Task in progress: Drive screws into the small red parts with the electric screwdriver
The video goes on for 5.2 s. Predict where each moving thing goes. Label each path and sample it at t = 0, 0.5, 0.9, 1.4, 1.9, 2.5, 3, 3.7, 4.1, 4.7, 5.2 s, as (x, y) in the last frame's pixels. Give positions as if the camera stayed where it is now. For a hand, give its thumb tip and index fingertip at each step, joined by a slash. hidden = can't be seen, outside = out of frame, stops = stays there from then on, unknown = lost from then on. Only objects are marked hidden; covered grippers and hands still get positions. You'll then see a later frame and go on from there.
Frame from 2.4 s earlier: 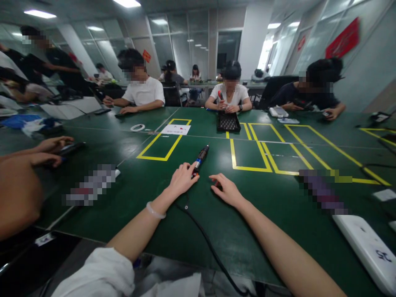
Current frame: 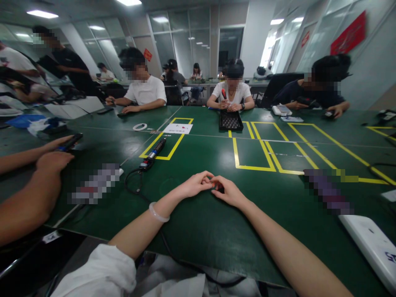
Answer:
black and blue corded electric screwdriver: (153, 154) (153, 154) (153, 154) (153, 154) (153, 154) (153, 154) (156, 155) (209, 166) (212, 169) (212, 169) (192, 159)
left hand: (213, 187)/(215, 179) (212, 187)/(212, 182) (212, 186)/(213, 183) (213, 187)/(214, 185) (212, 185)/(213, 181) (158, 163)/(150, 155) (160, 166)/(154, 159) (207, 186)/(206, 171) (210, 189)/(210, 172) (212, 186)/(211, 170) (191, 174)/(189, 162)

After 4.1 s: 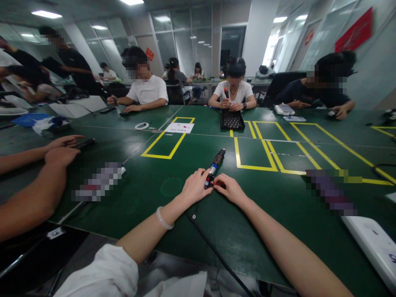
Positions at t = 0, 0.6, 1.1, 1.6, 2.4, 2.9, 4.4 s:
black and blue corded electric screwdriver: (213, 168) (214, 168) (193, 159) (154, 154) stops
small red part: (212, 183) (212, 182) hidden hidden (193, 166) (215, 184) (214, 181)
left hand: (211, 189)/(211, 171) (213, 186)/(212, 170) (192, 174)/(190, 161) (156, 163)/(151, 155) (193, 169)/(196, 166) (214, 185)/(218, 173) (160, 163)/(151, 155)

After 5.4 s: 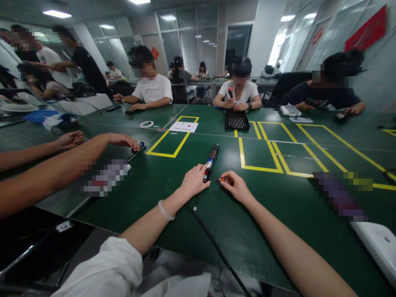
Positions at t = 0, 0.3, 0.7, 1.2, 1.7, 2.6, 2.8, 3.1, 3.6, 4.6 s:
black and blue corded electric screwdriver: (210, 163) (220, 168) (220, 167) (220, 166) (193, 156) (164, 151) stops
small red part: (220, 180) (218, 181) (218, 181) (218, 179) hidden hidden hidden (203, 172) (218, 184) (219, 182)
left hand: (209, 182)/(208, 167) (217, 188)/(217, 171) (217, 188)/(217, 171) (220, 183)/(219, 168) (192, 169)/(191, 158) (163, 161)/(160, 158) (163, 157)/(162, 156) (204, 174)/(206, 173) (218, 185)/(218, 180) (219, 185)/(220, 183)

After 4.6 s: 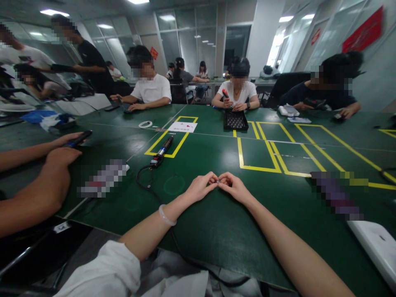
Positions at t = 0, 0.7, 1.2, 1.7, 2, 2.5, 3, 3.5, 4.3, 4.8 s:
black and blue corded electric screwdriver: (161, 153) (163, 151) (170, 153) (210, 163) (220, 169) (219, 169) (218, 167) (180, 153) (159, 151) (160, 151)
small red part: (218, 181) (217, 181) (218, 182) (218, 181) (218, 183) (216, 183) (215, 180) hidden hidden (178, 155)
left hand: (218, 185)/(219, 183) (165, 161)/(158, 152) (172, 166)/(167, 158) (208, 182)/(208, 166) (215, 189)/(217, 171) (216, 189)/(217, 171) (216, 184)/(218, 168) (179, 165)/(177, 154) (160, 161)/(156, 157) (179, 157)/(179, 156)

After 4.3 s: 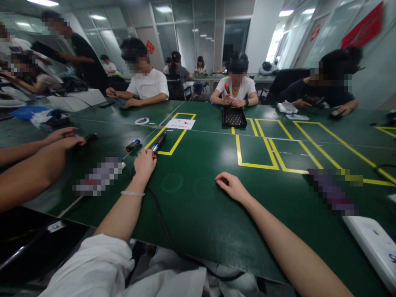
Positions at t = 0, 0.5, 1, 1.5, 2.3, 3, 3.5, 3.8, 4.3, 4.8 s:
black and blue corded electric screwdriver: (155, 148) (156, 148) (156, 148) (156, 148) (156, 148) (156, 147) (157, 148) (174, 151) (210, 163) (215, 166)
small red part: hidden (175, 152) (216, 182) (215, 179) (216, 179) (215, 177) (215, 179) (214, 179) (216, 178) (214, 181)
left hand: (156, 159)/(153, 155) (176, 155)/(176, 153) (216, 184)/(220, 171) (215, 182)/(216, 178) (215, 182)/(216, 179) (161, 157)/(153, 148) (161, 161)/(155, 153) (177, 164)/(173, 155) (209, 182)/(208, 169) (211, 187)/(213, 172)

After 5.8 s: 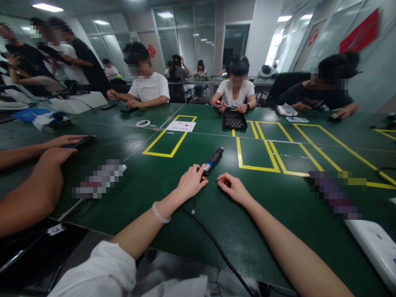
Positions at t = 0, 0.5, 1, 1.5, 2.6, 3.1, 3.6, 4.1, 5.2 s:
black and blue corded electric screwdriver: (209, 165) (169, 152) (156, 152) (156, 151) (157, 152) (157, 152) (157, 152) (158, 151) (220, 169)
left hand: (207, 181)/(206, 165) (168, 164)/(164, 153) (156, 162)/(154, 152) (157, 163)/(153, 160) (215, 188)/(215, 181) (217, 187)/(219, 182) (211, 176)/(211, 175) (160, 164)/(154, 156) (217, 188)/(216, 173)
right hand: (220, 184)/(218, 181) (220, 183)/(219, 185) (218, 183)/(222, 190) (217, 187)/(220, 192) (217, 186)/(217, 184) (219, 183)/(219, 184) (218, 185)/(218, 182) (218, 185)/(218, 184) (220, 185)/(221, 182)

